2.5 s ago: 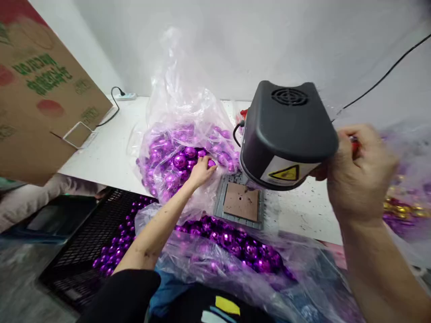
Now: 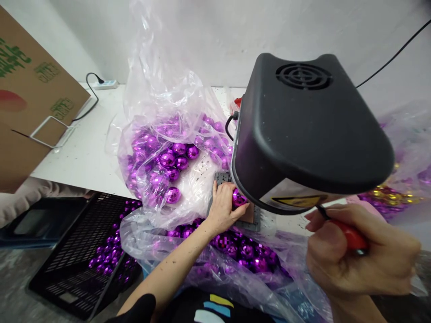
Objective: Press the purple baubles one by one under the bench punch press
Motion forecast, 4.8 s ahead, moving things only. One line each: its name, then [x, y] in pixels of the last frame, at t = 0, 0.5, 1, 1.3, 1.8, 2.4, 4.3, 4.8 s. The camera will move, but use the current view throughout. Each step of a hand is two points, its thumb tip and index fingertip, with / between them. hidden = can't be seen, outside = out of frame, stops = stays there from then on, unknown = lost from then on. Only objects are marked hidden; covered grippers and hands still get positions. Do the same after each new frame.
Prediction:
shiny purple bauble: hidden hidden hidden hidden hidden hidden [189, 201] [217, 204]
press lever with red handle: [349, 236] [335, 240] [325, 243] [320, 241] [315, 241] [311, 240] [385, 167] [384, 149]
left hand: [247, 205]/[246, 193] [247, 206]/[244, 192] [247, 206]/[242, 190] [247, 205]/[243, 192] [246, 203]/[243, 192] [246, 204]/[244, 193] [187, 194]/[190, 192] [211, 195]/[219, 194]

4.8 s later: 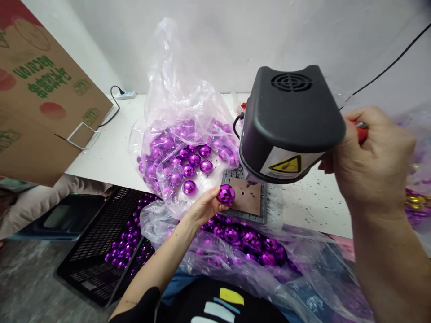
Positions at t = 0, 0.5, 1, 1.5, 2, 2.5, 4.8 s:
shiny purple bauble: [226, 195] [236, 191] [238, 187] [237, 188] [247, 190] stops
press lever with red handle: [360, 133] [359, 132] [358, 131] [357, 131] [357, 131] [360, 136] [331, 212]
left hand: [220, 186]/[228, 187] [241, 196]/[237, 181] [242, 189]/[240, 181] [240, 188]/[239, 182] [251, 195]/[246, 183] stops
right hand: [326, 115]/[322, 131] [328, 115]/[325, 130] [331, 115]/[327, 131] [334, 114]/[325, 131] [332, 115]/[326, 131] [329, 123]/[326, 134] [301, 200]/[301, 188]

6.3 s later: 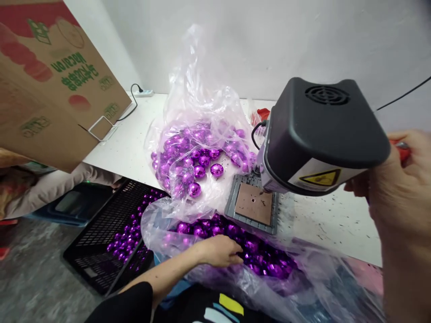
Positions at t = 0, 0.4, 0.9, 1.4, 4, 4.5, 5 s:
shiny purple bauble: [217, 170] [225, 177] [238, 190] [252, 194] [258, 199] hidden hidden
shiny purple bauble: [194, 189] [194, 189] [194, 189] [194, 189] [194, 189] [194, 189] [203, 189]
press lever with red handle: [400, 153] [403, 151] [402, 149] [401, 149] [317, 231] hidden hidden
left hand: [242, 258]/[245, 253] [218, 171]/[224, 169] [241, 186]/[242, 185] [258, 202]/[254, 187] [264, 205]/[260, 191] [261, 257]/[266, 229] [209, 187]/[204, 181]
right hand: [357, 136]/[355, 147] [361, 135]/[355, 149] [368, 134]/[357, 151] [373, 134]/[360, 150] [298, 217]/[299, 216] [371, 161]/[365, 156] unknown

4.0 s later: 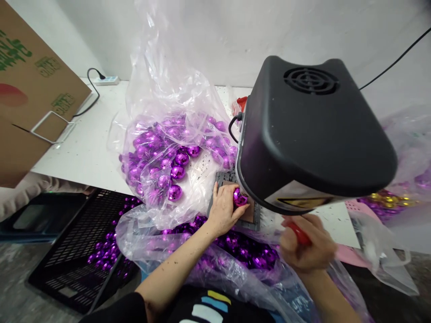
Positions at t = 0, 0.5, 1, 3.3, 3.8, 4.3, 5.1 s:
shiny purple bauble: [175, 192] [175, 192] [183, 192] [89, 215] hidden hidden hidden
shiny purple bauble: [177, 171] [177, 171] [177, 171] [177, 171] [176, 169] [194, 186] [233, 194]
press lever with red handle: [298, 231] hidden hidden hidden hidden [393, 154] [393, 153]
left hand: [247, 203]/[242, 188] [245, 258]/[249, 230] [189, 189]/[183, 182] [105, 212]/[87, 199] [177, 173]/[187, 170] [193, 188]/[199, 174] [239, 201]/[235, 186]
right hand: [279, 218]/[280, 216] [359, 165]/[348, 155] unknown

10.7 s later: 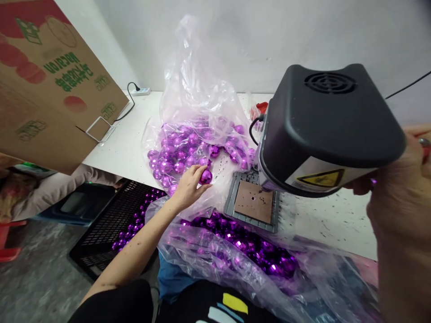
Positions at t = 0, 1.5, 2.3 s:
shiny purple bauble: [205, 176] [259, 195] [260, 191]
press lever with red handle: hidden [422, 144] [414, 187]
left hand: [208, 183]/[208, 167] [260, 205]/[257, 188] [263, 204]/[263, 189]

